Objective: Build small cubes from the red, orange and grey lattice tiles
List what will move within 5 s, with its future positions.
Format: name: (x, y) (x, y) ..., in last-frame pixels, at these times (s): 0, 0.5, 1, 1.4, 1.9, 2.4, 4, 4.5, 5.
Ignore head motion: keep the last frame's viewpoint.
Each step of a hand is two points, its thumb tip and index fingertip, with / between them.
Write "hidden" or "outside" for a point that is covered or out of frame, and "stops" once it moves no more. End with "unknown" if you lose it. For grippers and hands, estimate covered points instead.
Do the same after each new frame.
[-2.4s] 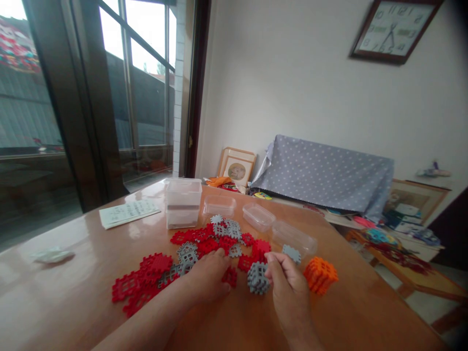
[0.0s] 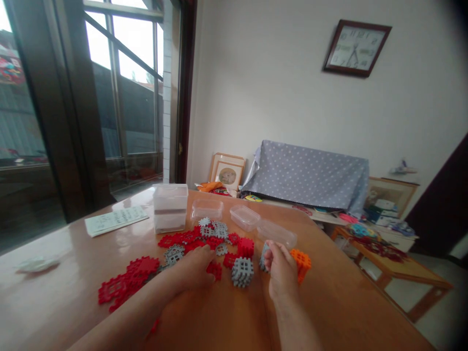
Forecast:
left hand: (210, 276)/(213, 268) (235, 268)/(237, 269) (234, 265)/(234, 269) (231, 261)/(230, 264) (239, 269)/(240, 274) (238, 269)/(238, 270) unknown
right hand: (271, 241)/(267, 246) (263, 243)/(260, 248) (265, 243)/(259, 244) (265, 244)/(259, 245) (262, 245)/(257, 247) (253, 247)/(249, 248) (297, 268)/(280, 267) unknown

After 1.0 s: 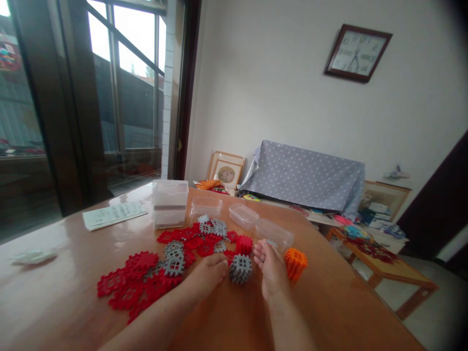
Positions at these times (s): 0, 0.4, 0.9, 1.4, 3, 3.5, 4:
stack of small grey tiles: (271, 246) (271, 246) (271, 246) (271, 246) (271, 246) (271, 246) (271, 256)
right hand: (264, 240)/(258, 242) (264, 241)/(257, 243) (261, 243)/(256, 245) (252, 245)/(247, 246) (294, 266)/(277, 264) unknown

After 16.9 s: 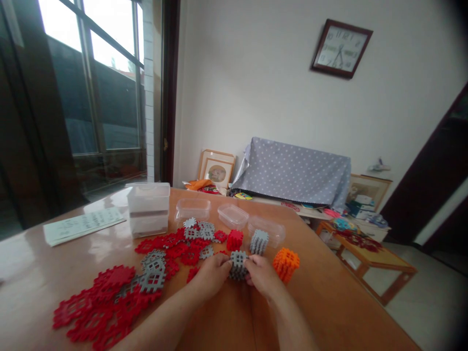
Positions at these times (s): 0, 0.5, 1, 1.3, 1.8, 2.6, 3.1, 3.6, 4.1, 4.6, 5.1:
left hand: (233, 264)/(232, 272) (228, 273)/(233, 269) (209, 255)/(212, 250) (220, 269)/(219, 266) (218, 256)/(215, 262) (217, 256)/(221, 258) (231, 275)/(234, 268) unknown
right hand: (243, 260)/(242, 267) (243, 261)/(242, 267) (249, 252)/(246, 262) (251, 249)/(249, 261) (252, 248)/(251, 262) (253, 262)/(253, 271) (248, 275)/(246, 278) (248, 274)/(248, 279) (241, 285)/(243, 291) (221, 306)/(221, 310) (217, 302)/(214, 304)

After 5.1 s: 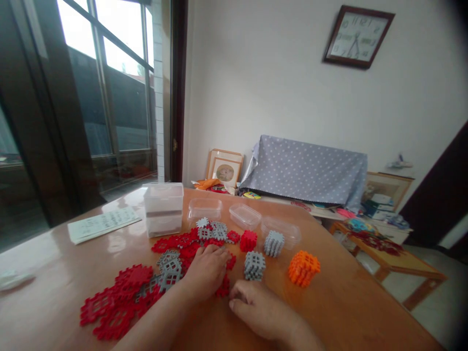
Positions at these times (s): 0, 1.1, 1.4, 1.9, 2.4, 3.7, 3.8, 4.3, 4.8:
red square lattice tile: (230, 261) (225, 262) (224, 255) (224, 271) (222, 284) stops
red square lattice tile: (205, 256) (205, 256) (205, 256) (205, 256) (205, 256) (205, 256) (206, 254) (213, 249) (223, 271)
left hand: (223, 265)/(231, 266) (222, 268)/(223, 254) (217, 257)/(220, 253) (219, 264)/(219, 263) (218, 275)/(221, 274) (207, 266)/(207, 257) (205, 266)/(206, 256) (212, 244)/(212, 251) (220, 265)/(223, 269)
right hand: (236, 305)/(233, 307) (230, 315)/(224, 312) (233, 308)/(228, 313) (237, 291)/(236, 258) (234, 296)/(229, 278) (229, 297)/(227, 276) (229, 296)/(226, 279) (231, 288)/(229, 268) (233, 287)/(233, 257)

